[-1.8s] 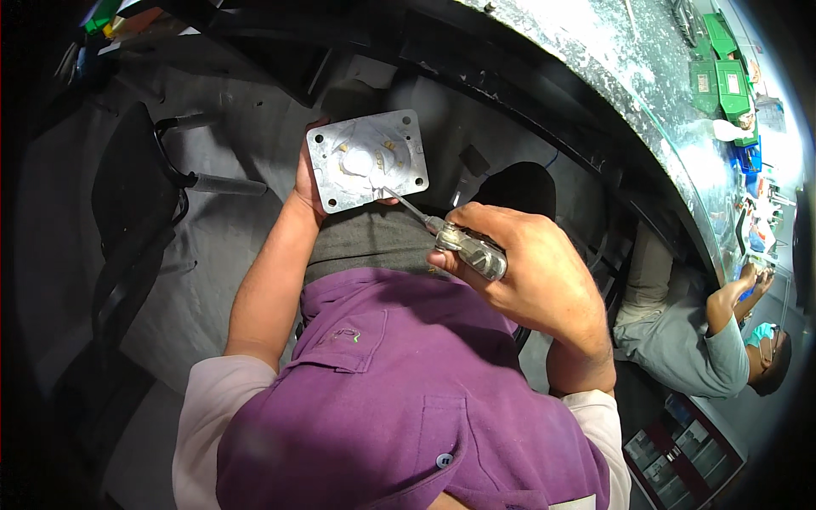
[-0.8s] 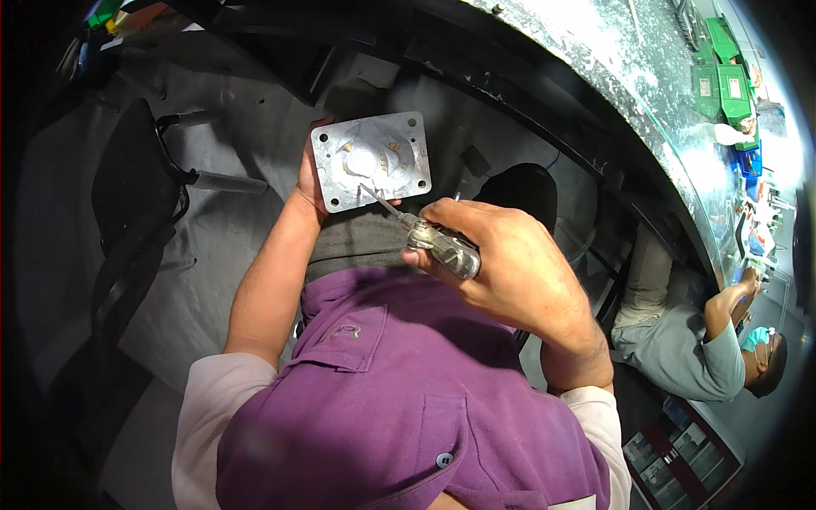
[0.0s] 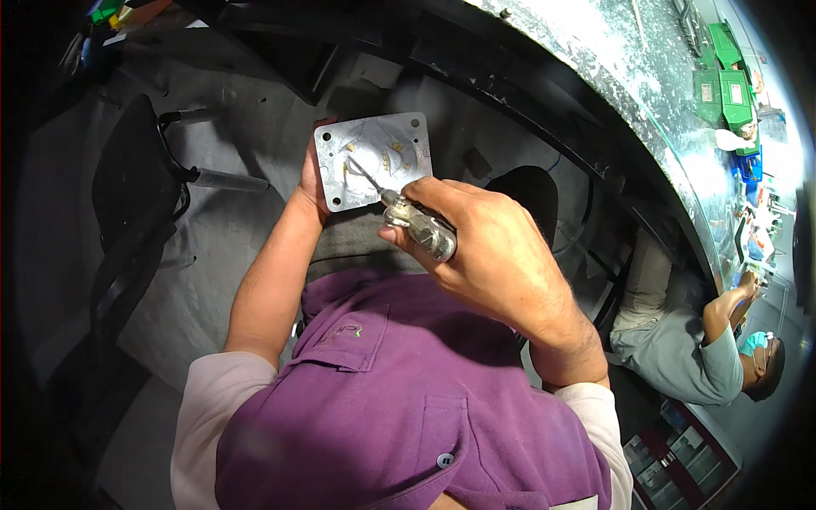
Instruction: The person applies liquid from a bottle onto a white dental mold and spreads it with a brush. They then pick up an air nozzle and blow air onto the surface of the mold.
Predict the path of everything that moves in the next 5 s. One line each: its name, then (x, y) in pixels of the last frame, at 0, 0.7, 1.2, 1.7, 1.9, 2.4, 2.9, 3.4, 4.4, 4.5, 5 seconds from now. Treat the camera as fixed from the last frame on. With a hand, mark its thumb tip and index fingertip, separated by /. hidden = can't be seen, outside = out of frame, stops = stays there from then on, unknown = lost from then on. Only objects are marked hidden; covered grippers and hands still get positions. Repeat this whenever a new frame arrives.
metal air nozzle gun: (409, 217) (423, 197) (442, 206) (434, 205) (454, 190) (462, 180) (433, 184) (418, 194) (414, 219) (415, 219) (426, 214)
right hand: (390, 238)/(415, 202) (405, 213)/(431, 183) (424, 221)/(449, 191) (414, 224)/(438, 193) (427, 208)/(454, 180) (440, 198)/(464, 180) (412, 198)/(439, 172) (395, 217)/(422, 186) (396, 236)/(420, 208) (394, 242)/(421, 208) (407, 232)/(431, 206)

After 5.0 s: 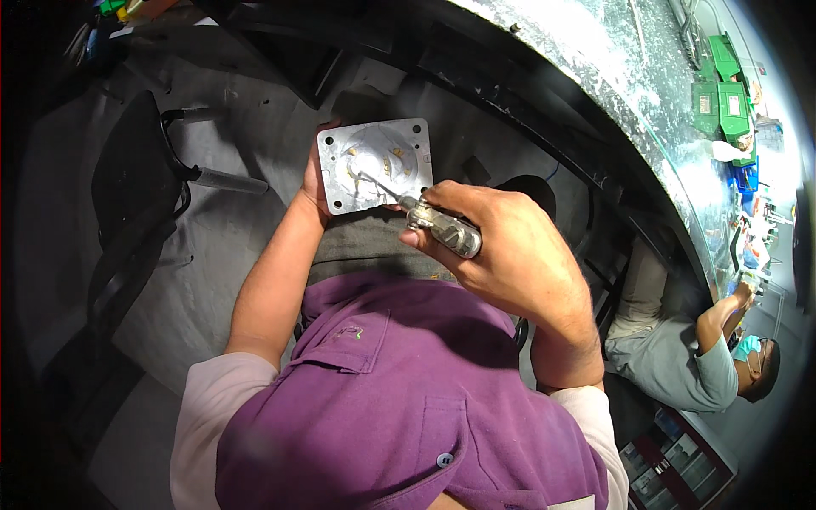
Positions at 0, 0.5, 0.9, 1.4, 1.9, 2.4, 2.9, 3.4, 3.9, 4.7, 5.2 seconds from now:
metal air nozzle gun: (430, 219) (439, 216) (431, 229) (434, 231) (461, 222) (480, 223) (486, 226) (504, 235) (472, 208) (465, 196) (454, 187)
right hand: (411, 237)/(434, 211) (419, 240)/(443, 212) (413, 249)/(438, 220) (417, 251)/(443, 220) (439, 238)/(464, 211) (456, 242)/(479, 220) (467, 236)/(489, 221) (484, 249)/(501, 232) (452, 220)/(474, 200) (446, 214)/(466, 190) (434, 201)/(456, 189)

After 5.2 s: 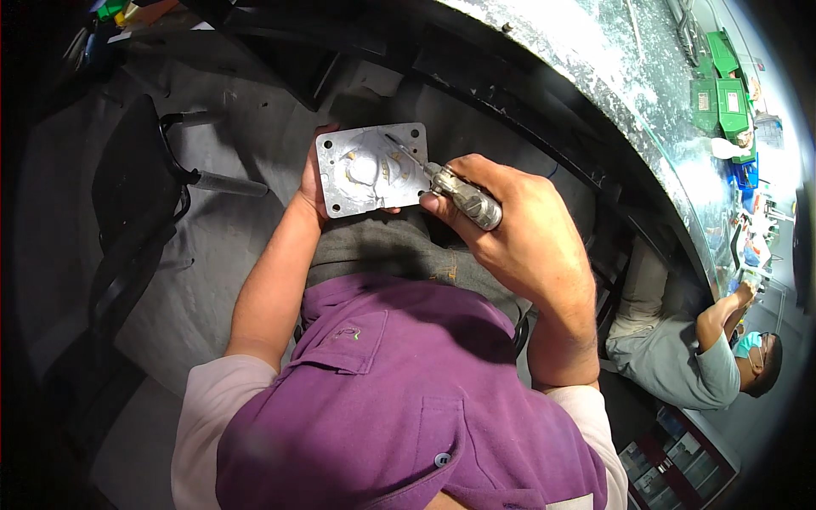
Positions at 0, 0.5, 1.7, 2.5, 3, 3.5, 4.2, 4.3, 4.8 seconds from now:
metal air nozzle gun: (454, 189) (429, 204) (414, 218) (411, 225) (412, 224) (436, 228) (446, 230) (447, 230) (458, 231)
right hand: (433, 203)/(456, 190) (408, 219)/(435, 191) (399, 232)/(423, 204) (400, 245)/(422, 215) (400, 242)/(424, 213) (417, 247)/(439, 219) (432, 247)/(448, 226) (433, 247)/(450, 225) (439, 247)/(462, 223)

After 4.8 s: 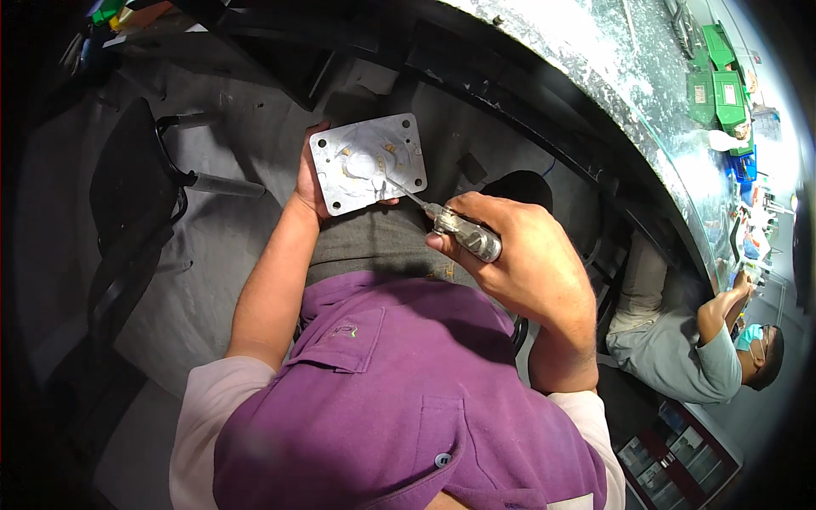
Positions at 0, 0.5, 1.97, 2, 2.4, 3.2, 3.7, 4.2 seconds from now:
metal air nozzle gun: (453, 226) (450, 212) (435, 200) (431, 200) (417, 197) (465, 194) (471, 200) (483, 206)
right hand: (433, 242)/(457, 218) (430, 229)/(454, 213) (418, 205)/(445, 181) (417, 206)/(444, 182) (402, 208)/(426, 179) (444, 207)/(467, 197) (451, 207)/(473, 201) (462, 232)/(480, 214)

